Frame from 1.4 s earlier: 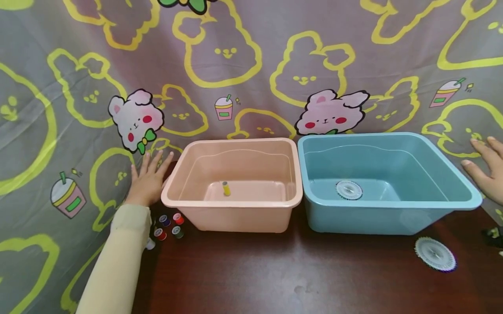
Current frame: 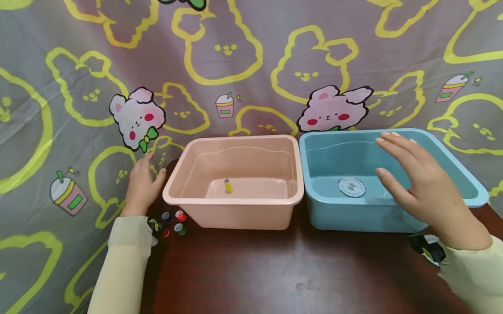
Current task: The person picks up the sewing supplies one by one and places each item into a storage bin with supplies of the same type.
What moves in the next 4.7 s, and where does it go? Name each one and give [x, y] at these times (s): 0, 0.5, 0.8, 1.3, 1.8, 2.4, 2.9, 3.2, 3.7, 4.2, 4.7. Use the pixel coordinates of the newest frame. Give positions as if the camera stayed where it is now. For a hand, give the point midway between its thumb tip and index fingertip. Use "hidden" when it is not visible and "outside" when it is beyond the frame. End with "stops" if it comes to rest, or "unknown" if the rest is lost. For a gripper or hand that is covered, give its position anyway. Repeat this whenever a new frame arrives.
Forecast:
left hand: [156, 160] [158, 166] [161, 169] [160, 176] [163, 189] [178, 203] [180, 200] [180, 200] [182, 204] [185, 208] [184, 213]
right hand: [380, 157] [335, 170] [314, 174] [291, 190] [287, 196] [286, 198] unknown

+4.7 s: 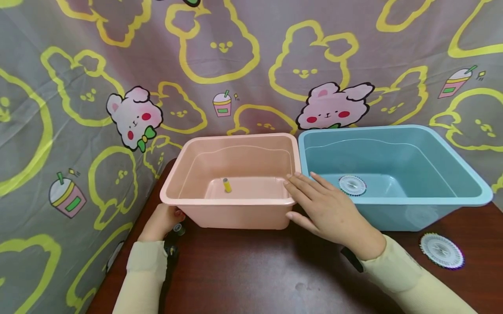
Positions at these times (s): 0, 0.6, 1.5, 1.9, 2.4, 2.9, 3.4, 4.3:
bright orange-red thread spool: hidden hidden hidden hidden [161, 187] [158, 182] [155, 175] [168, 167]
left hand: [183, 213] [184, 207] [172, 197] [168, 190] [162, 186] [155, 180] [152, 173] [165, 166]

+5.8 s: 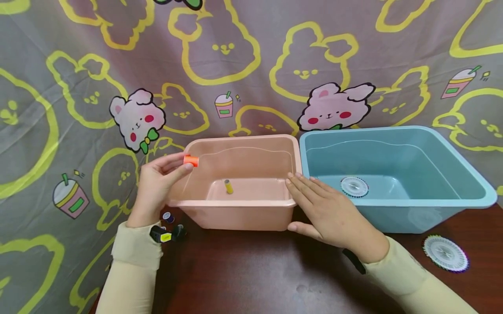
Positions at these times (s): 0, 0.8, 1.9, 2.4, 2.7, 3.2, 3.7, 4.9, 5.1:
bright orange-red thread spool: [191, 160] [211, 156] [234, 151] [236, 154] [237, 156] [241, 162] [240, 167] [242, 179] [241, 181]
left hand: [189, 159] [211, 154] [235, 151] [238, 155] [238, 159] [241, 165] [235, 167] [240, 179] [239, 181]

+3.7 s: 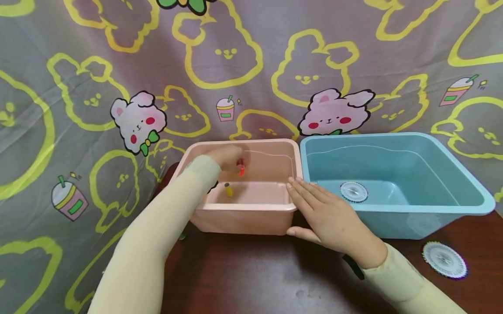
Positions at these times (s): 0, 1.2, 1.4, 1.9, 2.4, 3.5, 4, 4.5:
bright orange-red thread spool: [241, 170] [243, 182] [242, 184] [241, 187] stops
left hand: [236, 170] [240, 182] [239, 184] [235, 184] [236, 185] [237, 183] [237, 175] [233, 165]

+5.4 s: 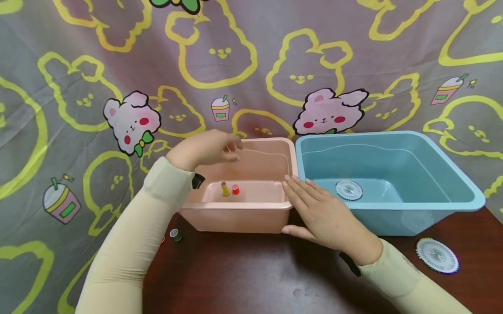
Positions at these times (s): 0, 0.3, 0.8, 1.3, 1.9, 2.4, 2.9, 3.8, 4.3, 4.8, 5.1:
left hand: [240, 158] [239, 170] [233, 182] [217, 174] [179, 170] [156, 175] [153, 188] [165, 211] [164, 214] stops
right hand: [283, 207] [282, 208] [282, 201] [287, 191] stops

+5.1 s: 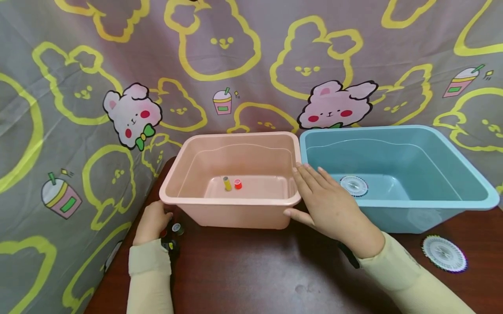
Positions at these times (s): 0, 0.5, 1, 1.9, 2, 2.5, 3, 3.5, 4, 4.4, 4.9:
dark blue thread spool: [167, 215] [168, 214] [169, 214] [166, 207] [165, 206] [159, 202] [154, 196] [148, 189] [143, 184] [140, 182] [136, 177]
left hand: [168, 212] [169, 213] [168, 214] [168, 207] [167, 204] [163, 198] [156, 192] [149, 187] [142, 182] [139, 179] [136, 174]

